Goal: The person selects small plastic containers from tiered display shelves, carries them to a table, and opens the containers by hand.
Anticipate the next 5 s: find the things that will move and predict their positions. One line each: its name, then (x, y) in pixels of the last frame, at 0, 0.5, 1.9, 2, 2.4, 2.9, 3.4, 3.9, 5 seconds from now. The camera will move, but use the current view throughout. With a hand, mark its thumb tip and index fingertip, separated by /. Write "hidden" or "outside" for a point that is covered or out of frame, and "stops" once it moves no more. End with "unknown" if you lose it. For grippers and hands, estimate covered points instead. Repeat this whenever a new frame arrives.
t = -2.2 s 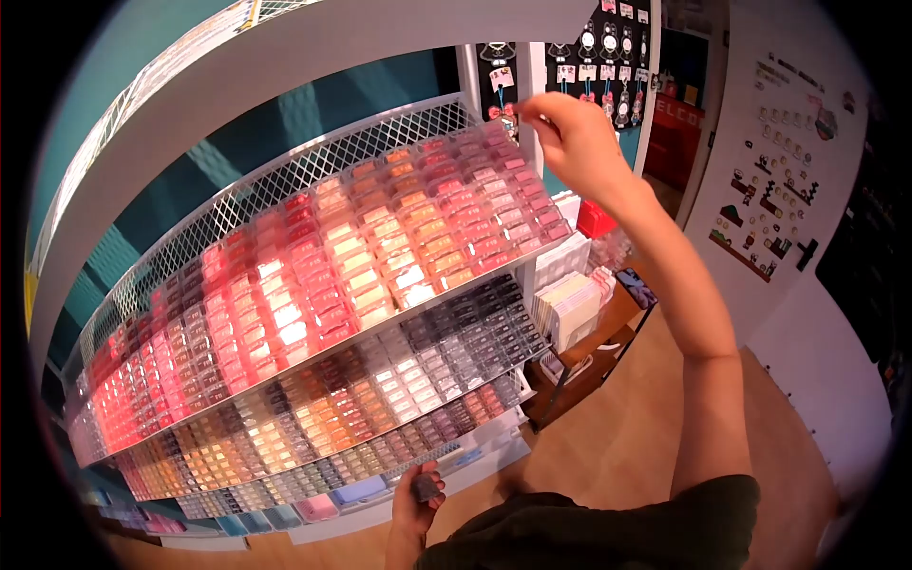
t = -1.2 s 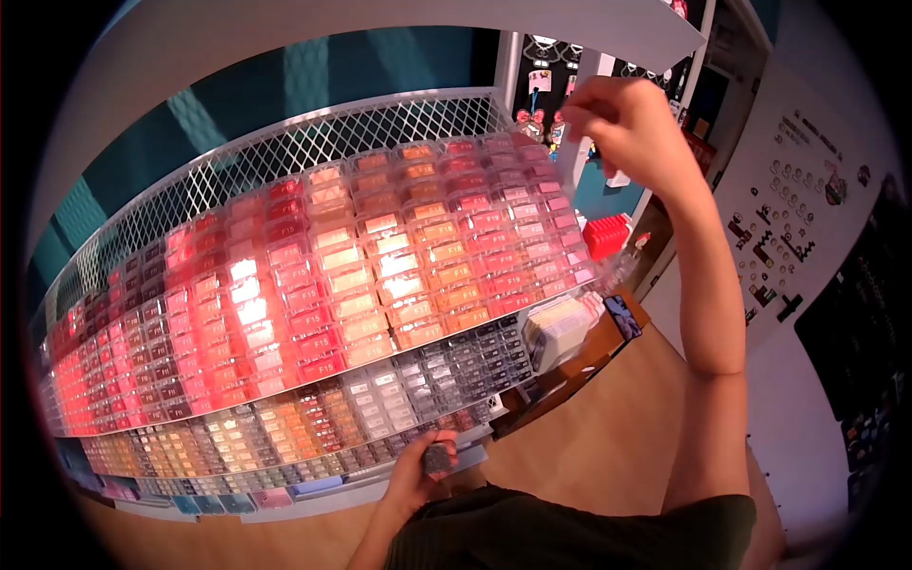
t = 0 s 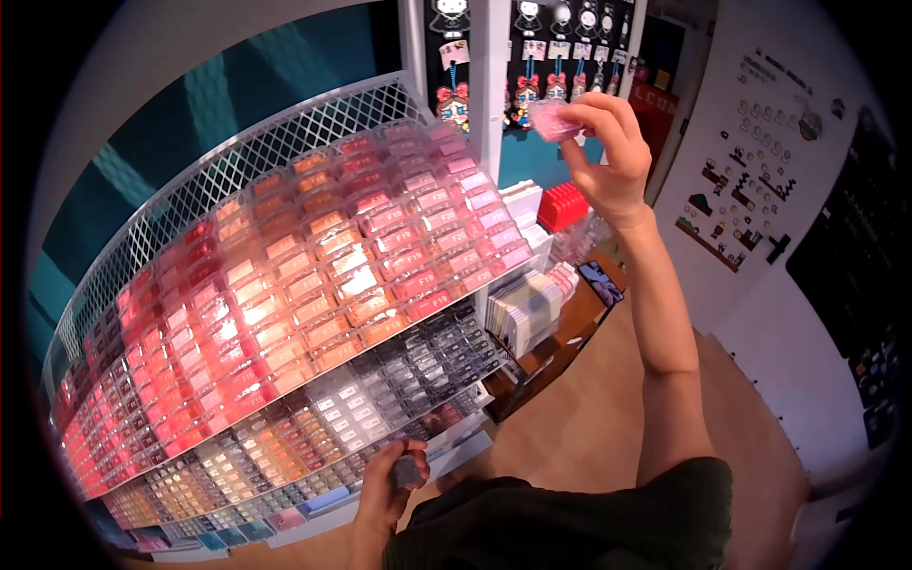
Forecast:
small clear container of grey beads: (409, 470) (388, 441) (403, 420) (408, 422) (399, 438) (390, 442) (387, 446) (390, 432) (387, 444)
small clear container of light pink beads: (553, 120) (515, 214) (389, 384) (400, 317) (409, 95) (430, 122) (430, 122) (430, 122) hidden
small clear container of dusty rose beads: (400, 134) (400, 134) (400, 134) (400, 134) (400, 134) (400, 134) (381, 120) (366, 385) (396, 129)
left hand: (395, 441)/(419, 447) (425, 433)/(418, 416) (363, 384)/(430, 340) (367, 392)/(438, 341) (374, 411)/(434, 376) (377, 412)/(416, 397) (378, 420)/(415, 400) (341, 399)/(401, 347) (356, 414)/(401, 383)
right hand: (568, 133)/(569, 112) (545, 225)/(535, 220) (422, 385)/(399, 372) (435, 311)/(417, 294) (436, 87)/(412, 76) (433, 109)/(402, 94) (402, 133)/(391, 107) (395, 409)/(387, 375) (395, 122)/(381, 112)

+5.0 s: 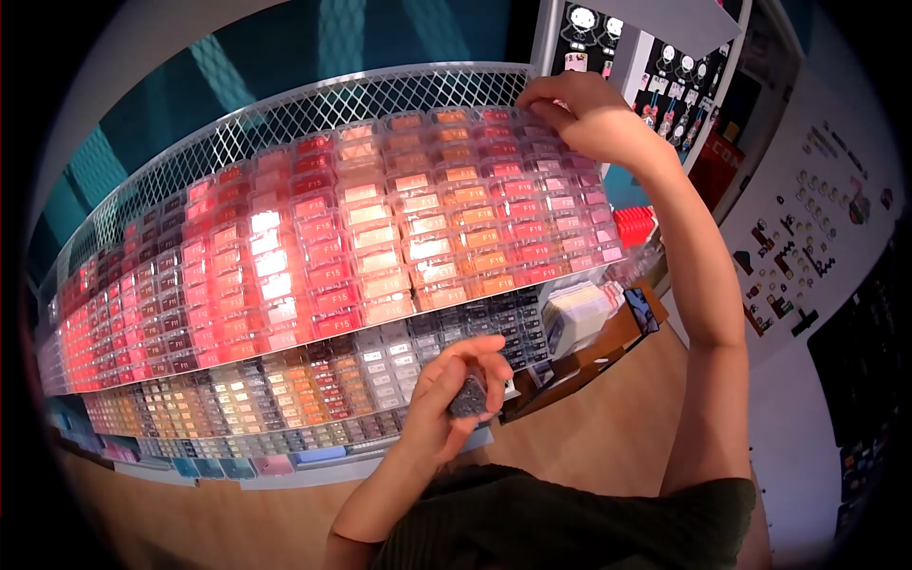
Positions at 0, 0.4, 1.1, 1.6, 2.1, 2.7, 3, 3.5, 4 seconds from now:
small clear container of grey beads: (467, 396) (467, 393) (477, 396) (472, 399) (462, 400) (462, 402) (457, 403) (450, 398) (449, 394)
small clear container of coral red beads: (494, 115) (490, 112) (521, 133) (494, 110) hidden hidden hidden hidden hidden
small clear container of orange beads: (450, 117) (450, 117) (450, 117) (450, 117) (444, 103) (450, 91) (448, 114) hidden hidden
left hand: (446, 360)/(495, 340) (450, 355)/(497, 341) (469, 361)/(504, 351) (469, 367)/(501, 357) (463, 366)/(493, 360) (465, 367)/(495, 362) (459, 368)/(488, 364) (453, 362)/(479, 361) (453, 357)/(477, 359)
right hand: (538, 108)/(524, 95) (509, 117)/(497, 98) (550, 145)/(549, 133) (494, 105)/(491, 93) (468, 123)/(460, 100) (467, 106)/(475, 82) (450, 106)/(456, 101) (414, 129)/(410, 106) (432, 140)/(424, 121)

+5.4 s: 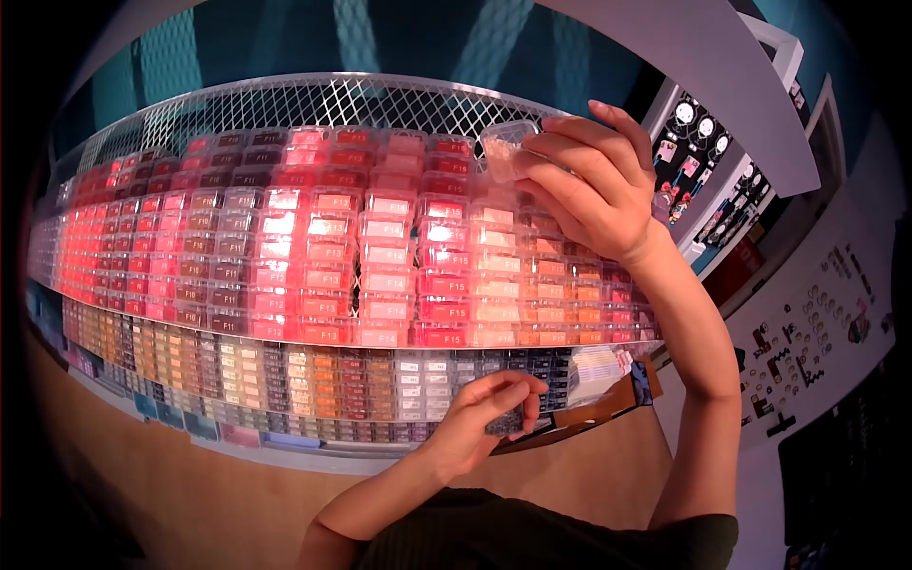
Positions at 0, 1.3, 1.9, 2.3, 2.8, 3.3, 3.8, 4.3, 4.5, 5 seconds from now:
small clear container of grey beads: (504, 420) (482, 430) (432, 421) (429, 425) (414, 419) (404, 423) (423, 421) (428, 426) (426, 430) (435, 427)
left hand: (520, 385)/(539, 389) (497, 393)/(516, 396) (471, 406)/(476, 392) (470, 411)/(471, 397) (451, 402)/(456, 392) (441, 406)/(445, 392) (459, 406)/(466, 392) (464, 411)/(470, 400) (463, 413)/(469, 401) (472, 412)/(478, 400)
right hand: (537, 180)/(538, 161) (470, 142)/(468, 135) (451, 214)/(429, 202) (429, 234)/(387, 231) (417, 298)/(378, 283) (485, 250)/(454, 240) (478, 322)/(469, 303) (482, 315)/(466, 307) (515, 283)/(510, 268) (501, 276)/(491, 263)

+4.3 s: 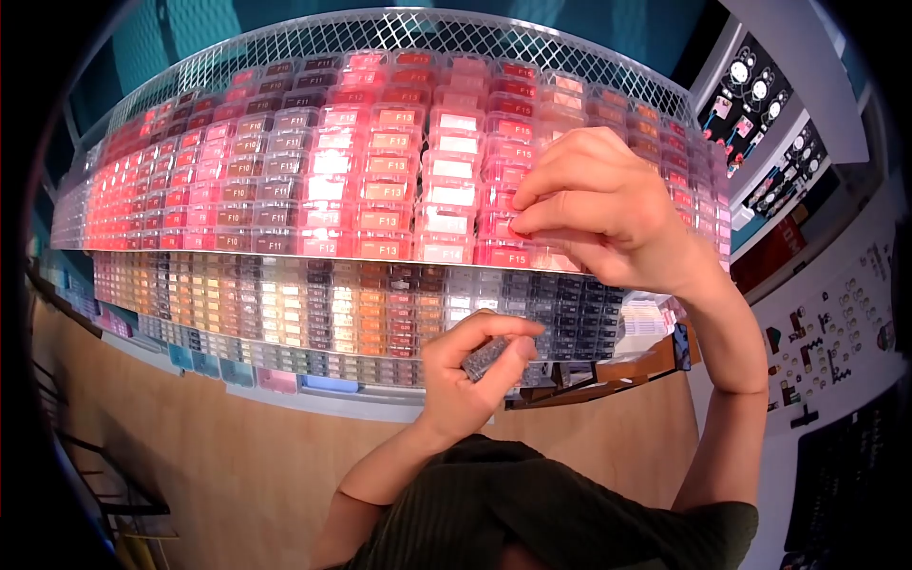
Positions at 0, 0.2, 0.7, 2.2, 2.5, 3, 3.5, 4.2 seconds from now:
small clear container of grey beads: (484, 358) (483, 362) (492, 359) (494, 352) (522, 363) (407, 420) (189, 479) (150, 444)
left hand: (524, 342)/(531, 330) (523, 344)/(531, 332) (532, 345)/(539, 332) (531, 339)/(536, 335) (553, 350)/(554, 349) (433, 398)/(439, 390) (180, 454)/(191, 455) (138, 413)/(149, 418)
right hand: (553, 234)/(540, 222) (589, 202)/(587, 183) (574, 196)/(565, 180) (759, 268)/(762, 254) (737, 341)/(729, 339) (655, 353)/(626, 346) (260, 494)/(278, 470) unknown

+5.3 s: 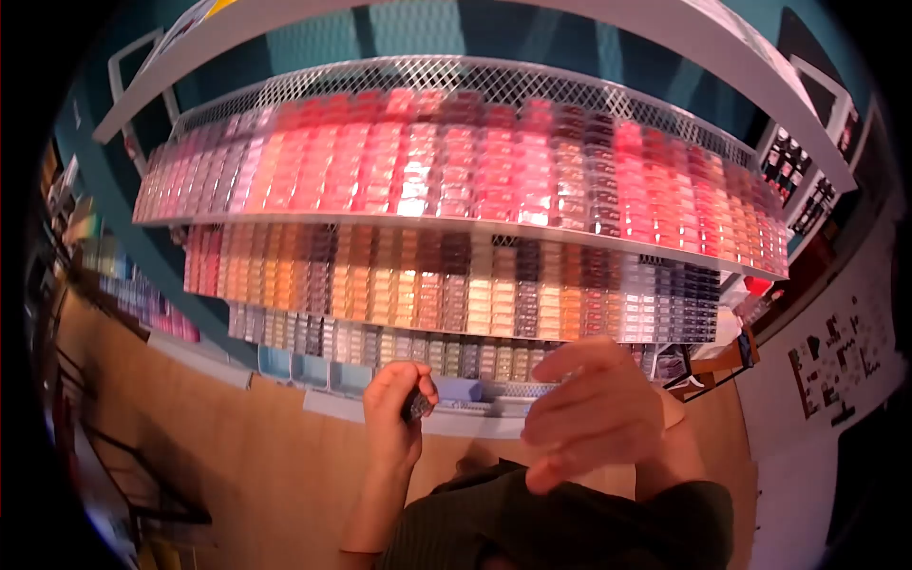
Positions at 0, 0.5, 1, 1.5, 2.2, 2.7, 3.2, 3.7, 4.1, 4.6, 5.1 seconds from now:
small clear container of grey beads: (416, 405) (347, 455) (349, 463) (370, 456) (376, 461) (383, 455) (388, 455) (398, 448) (403, 447) (416, 437) (423, 469)
left hand: (405, 367)/(422, 370) (330, 429)/(343, 428) (333, 436)/(344, 436) (355, 427)/(365, 428) (356, 436)/(365, 436) (366, 429)/(372, 429) (371, 429)/(378, 429) (382, 422)/(390, 422) (389, 418)/(396, 419) (400, 413)/(410, 413) (411, 444)/(422, 448)
right hand: (527, 474)/(552, 457) (516, 559)/(486, 567) (544, 549)/(521, 541) (586, 517)/(562, 517) (512, 328)/(512, 313) (524, 307)/(542, 270) (559, 300)/(593, 269) (572, 295)/(608, 267) (592, 291)/(628, 269) (623, 292)/(656, 275) (635, 371)/(636, 363)

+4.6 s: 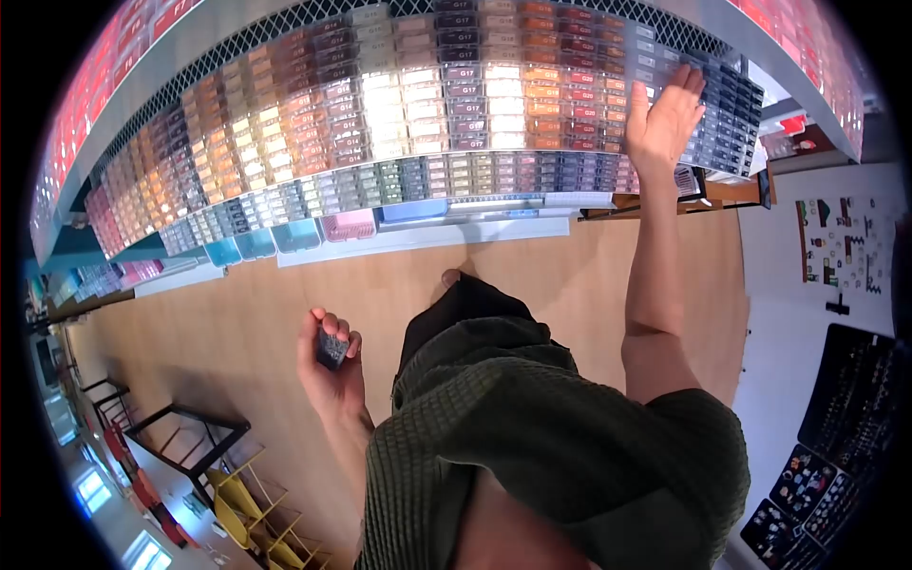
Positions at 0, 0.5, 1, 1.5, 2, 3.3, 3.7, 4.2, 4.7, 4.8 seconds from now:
small clear container of grey beads: (332, 346) (354, 385) (379, 445) (387, 421) (388, 420) (374, 120) (371, 110) (387, 109) (408, 94) (403, 105)
left hand: (303, 320)/(317, 315) (331, 357)/(345, 358) (355, 417)/(383, 427) (344, 416)/(381, 403) (335, 429)/(376, 392) (346, 143)/(388, 123) (341, 127)/(384, 109) (350, 124)/(393, 103) (356, 131)/(409, 107) (355, 131)/(410, 107)
right hand: (634, 82)/(687, 68) (653, 216)/(655, 201) (522, 342)/(518, 339) (486, 366)/(481, 366) (501, 364)/(493, 361) (386, 146)/(383, 90) (387, 141)/(380, 86) (395, 147)/(399, 88) (418, 128)/(426, 75) (415, 138)/(417, 81)

